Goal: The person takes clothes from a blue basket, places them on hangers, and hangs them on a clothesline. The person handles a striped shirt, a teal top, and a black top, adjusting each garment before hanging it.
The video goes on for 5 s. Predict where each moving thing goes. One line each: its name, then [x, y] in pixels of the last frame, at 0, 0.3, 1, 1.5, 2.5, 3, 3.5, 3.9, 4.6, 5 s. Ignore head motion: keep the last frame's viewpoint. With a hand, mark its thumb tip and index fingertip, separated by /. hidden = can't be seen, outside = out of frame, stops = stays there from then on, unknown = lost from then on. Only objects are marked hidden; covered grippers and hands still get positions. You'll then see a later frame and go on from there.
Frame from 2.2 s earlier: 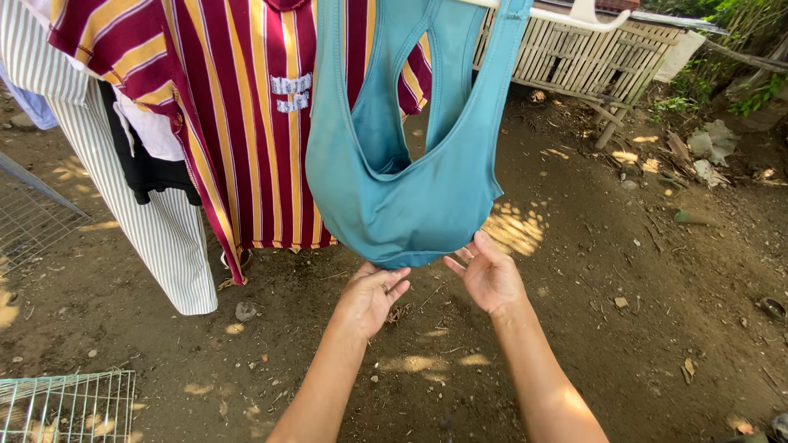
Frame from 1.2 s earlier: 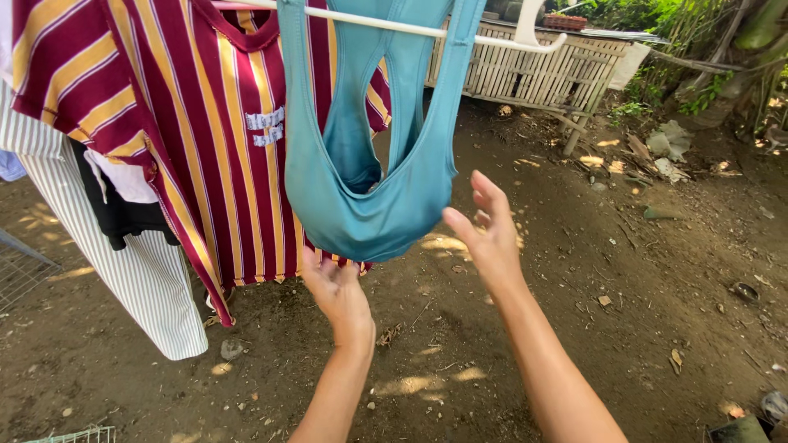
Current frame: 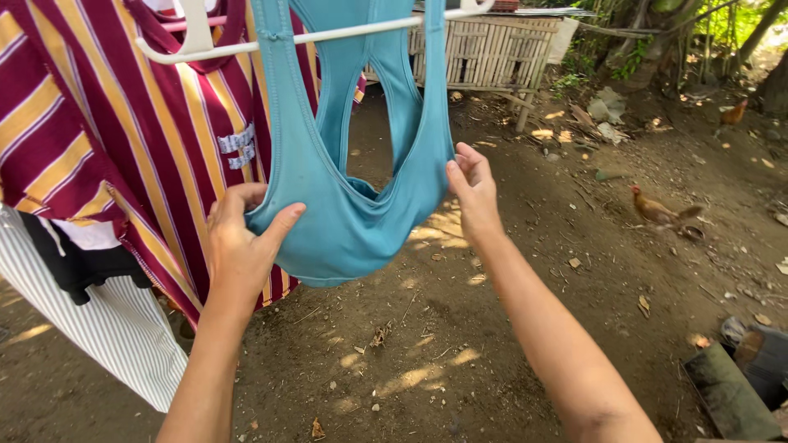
teal sports top: [351, 209] [346, 216] [341, 217] [292, 218] hidden hidden hidden hidden hidden hidden
left hand: [298, 208]/[266, 198] [307, 236]/[280, 215] [259, 232]/[267, 233] [338, 273]/[353, 277] outside outside outside outside outside outside
right hand: [451, 164]/[456, 146] [452, 175]/[468, 158] [445, 216]/[435, 205] [455, 257]/[462, 232] outside unknown

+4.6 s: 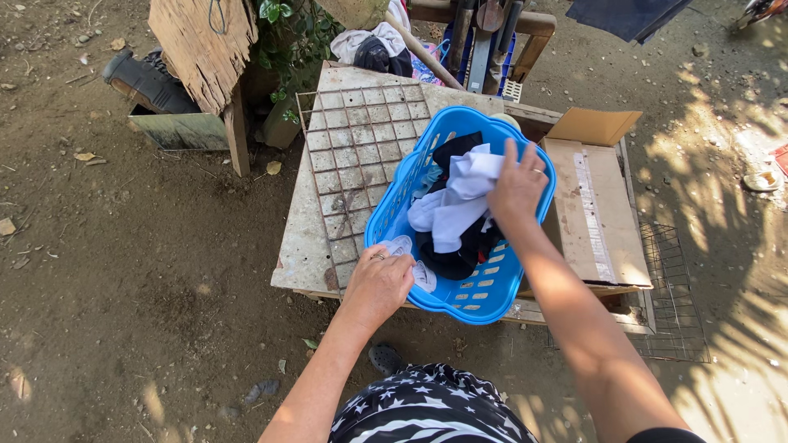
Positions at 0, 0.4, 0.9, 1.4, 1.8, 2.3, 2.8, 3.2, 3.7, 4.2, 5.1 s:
black sports top: [451, 256] [436, 263] [428, 257] [454, 248] [445, 241] [458, 206] [472, 195] hidden outside outside hidden
white garment: [458, 197] [384, 244] [384, 244] [384, 244] [384, 244] [384, 244] [407, 246] [417, 264] stops
blue laundry basket: [461, 215] [461, 217] [461, 216] [460, 229] [464, 226] [461, 237] [454, 226] stops
left hand: [409, 268]/[409, 267] [409, 271]/[408, 269] [408, 270]/[407, 269] [406, 274]/[406, 269] [408, 272]/[407, 270] [408, 272]/[408, 268] [411, 272]/[412, 261] [424, 254]/[422, 234] outside outside outside
right hand: [498, 185]/[505, 144] [452, 285]/[425, 259] [449, 257]/[446, 253] [527, 187]/[523, 180] [483, 198]/[495, 186] [584, 66]/[592, 37] [612, 34]/[640, 17] [426, 107]/[442, 14] [30, 354]/outside [9, 414]/outside outside

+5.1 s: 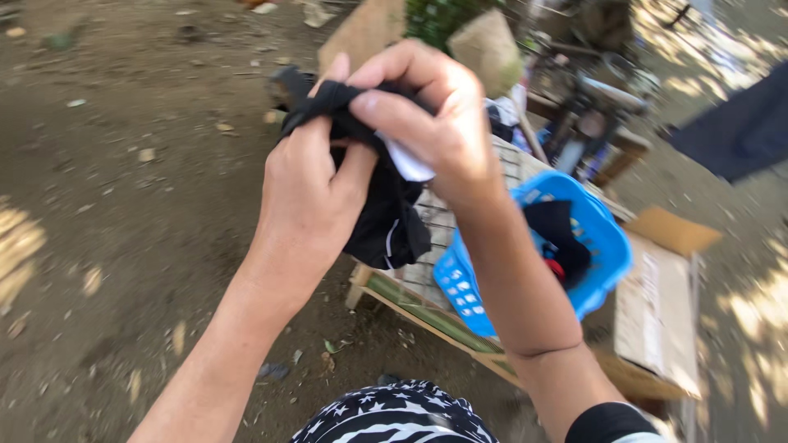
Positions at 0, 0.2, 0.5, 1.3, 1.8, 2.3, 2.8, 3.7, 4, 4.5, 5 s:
black sports top: [379, 191] [533, 181] [571, 237] [526, 255] [509, 268] [500, 295] [511, 277] [537, 224] [555, 216] [585, 188] [494, 197]
white garment: [507, 267] [507, 267] [507, 267] [507, 267] [507, 267] [535, 219] [509, 259] stops
left hand: [364, 141]/[336, 66] [546, 120]/[519, 37] [575, 203]/[566, 174] [510, 226]/[505, 211] [490, 236]/[492, 238] [486, 253]/[484, 218] [484, 272]/[487, 244] [497, 172]/[503, 155] [482, 174]/[490, 156] [554, 228]/[550, 195] [492, 95]/[497, 110]
right hand: [371, 109]/[369, 93] [569, 79]/[564, 74] [573, 175]/[576, 173] [557, 213]/[574, 200] [521, 288]/[513, 280] [490, 277]/[484, 255] [522, 237]/[523, 232] [611, 228]/[611, 218] [673, 201]/[674, 193] [631, 142]/[623, 140] [536, 72]/[516, 74]

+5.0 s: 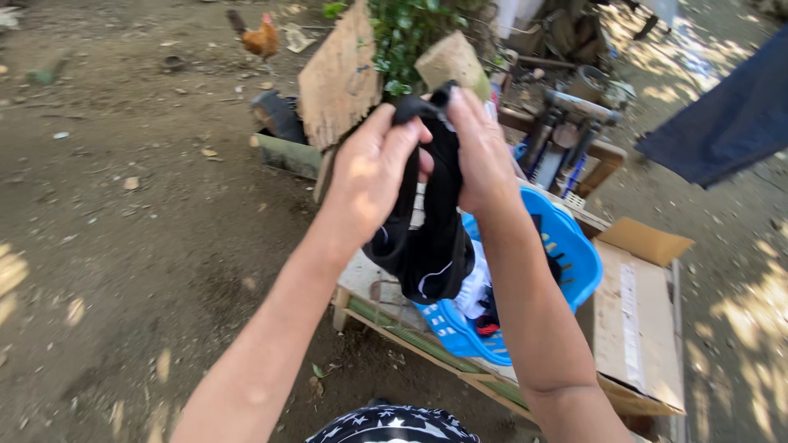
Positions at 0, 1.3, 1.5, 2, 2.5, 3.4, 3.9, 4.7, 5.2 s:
black sports top: [427, 221] [53, 399] [55, 425] [59, 412] [90, 415] [51, 405] [41, 399] [61, 372] [119, 199]
left hand: [411, 124]/[422, 138] outside outside outside [40, 365]/[27, 364] outside outside outside outside
right hand: [458, 100]/[440, 102] [141, 283]/[137, 267] [119, 241]/[121, 228] [57, 246]/[69, 270] outside [95, 372]/[80, 345] [104, 382]/[122, 351] [136, 355]/[117, 325] outside

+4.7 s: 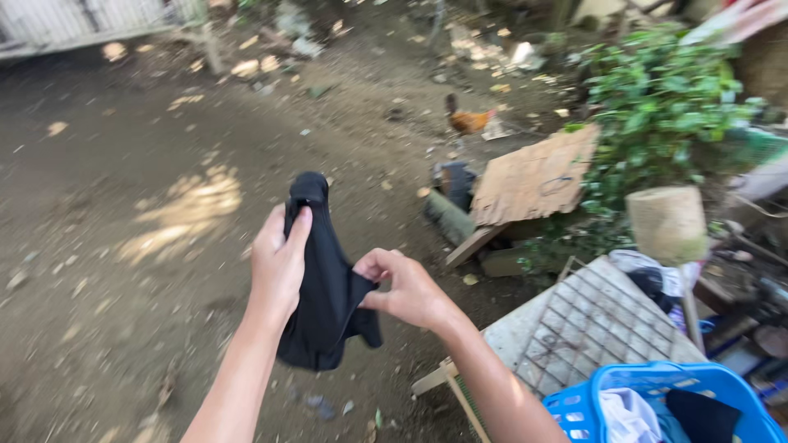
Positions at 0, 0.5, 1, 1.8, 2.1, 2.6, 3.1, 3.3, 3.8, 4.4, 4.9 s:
black sports top: [323, 283] [502, 206] [617, 177] [624, 170] [604, 175] [457, 245] [286, 307] [236, 332] [206, 370] [221, 333] [239, 325]
red plastic hanger: hidden hidden outside outside outside [523, 201] [301, 187] [309, 218] [290, 254] [304, 217] [305, 201]
left hand: [307, 211]/[310, 206] [521, 79]/[509, 47] outside outside outside [477, 105]/[475, 98] [273, 204]/[264, 188] [158, 225]/[184, 236] [136, 290]/[161, 292] [183, 318]/[187, 299] [179, 306]/[187, 299]
right hand: [361, 300]/[361, 273] [506, 136]/[528, 51] unknown

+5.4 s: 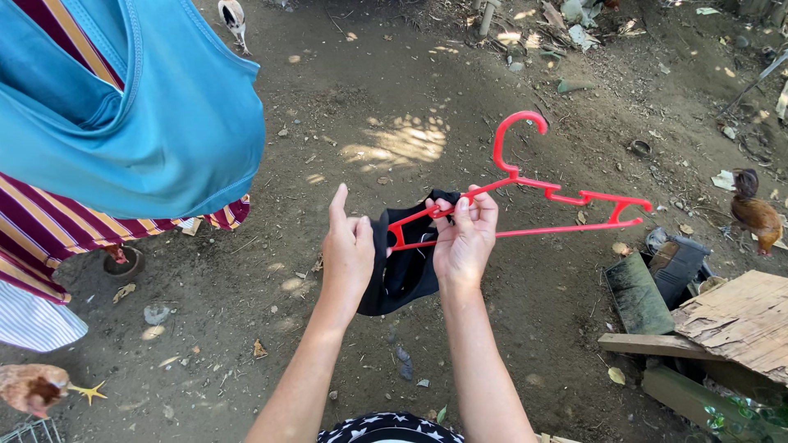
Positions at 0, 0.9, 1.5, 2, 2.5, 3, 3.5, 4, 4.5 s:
black sports top: [400, 265] [388, 277] [375, 273] [360, 285] [370, 295] [396, 269] [377, 280] [415, 288] [366, 252]
red plastic hanger: [511, 203] [447, 218] [455, 191] [484, 191] [387, 243] [379, 229] [409, 216] [412, 211] [414, 189]
left hand: [363, 222]/[339, 186] [367, 241]/[367, 226] [366, 207]/[363, 203] [371, 207]/[369, 197] [290, 249]/[295, 236] [290, 243]/[294, 226] [319, 239]/[323, 220] [323, 240]/[328, 219] [323, 218]/[321, 198]
right hand: [464, 200]/[472, 190] [410, 217]/[417, 206] [438, 236]/[463, 213] [378, 280]/[389, 258] [459, 239]/[453, 230] [471, 210]/[469, 204] [453, 227]/[452, 221] [484, 217]/[478, 218] [482, 215]/[505, 195]

